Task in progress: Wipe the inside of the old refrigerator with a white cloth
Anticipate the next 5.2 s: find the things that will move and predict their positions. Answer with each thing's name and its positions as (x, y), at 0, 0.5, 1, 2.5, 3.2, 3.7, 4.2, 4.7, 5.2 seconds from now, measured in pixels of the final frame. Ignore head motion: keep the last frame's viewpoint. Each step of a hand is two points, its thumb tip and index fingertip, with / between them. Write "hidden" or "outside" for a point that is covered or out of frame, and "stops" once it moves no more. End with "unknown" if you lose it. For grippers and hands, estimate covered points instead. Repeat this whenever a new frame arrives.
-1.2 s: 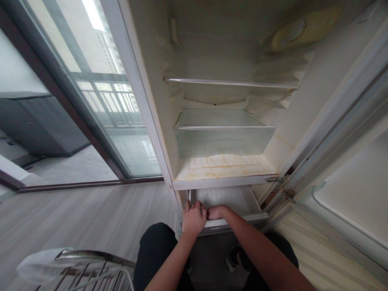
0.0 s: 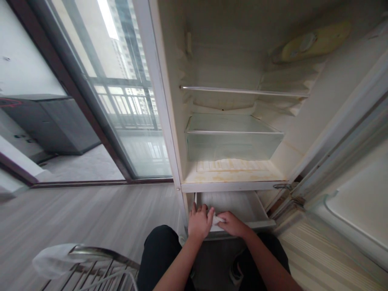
white cloth: (218, 220) (255, 212) stops
right hand: (219, 224)/(218, 228) (256, 218)/(257, 216) stops

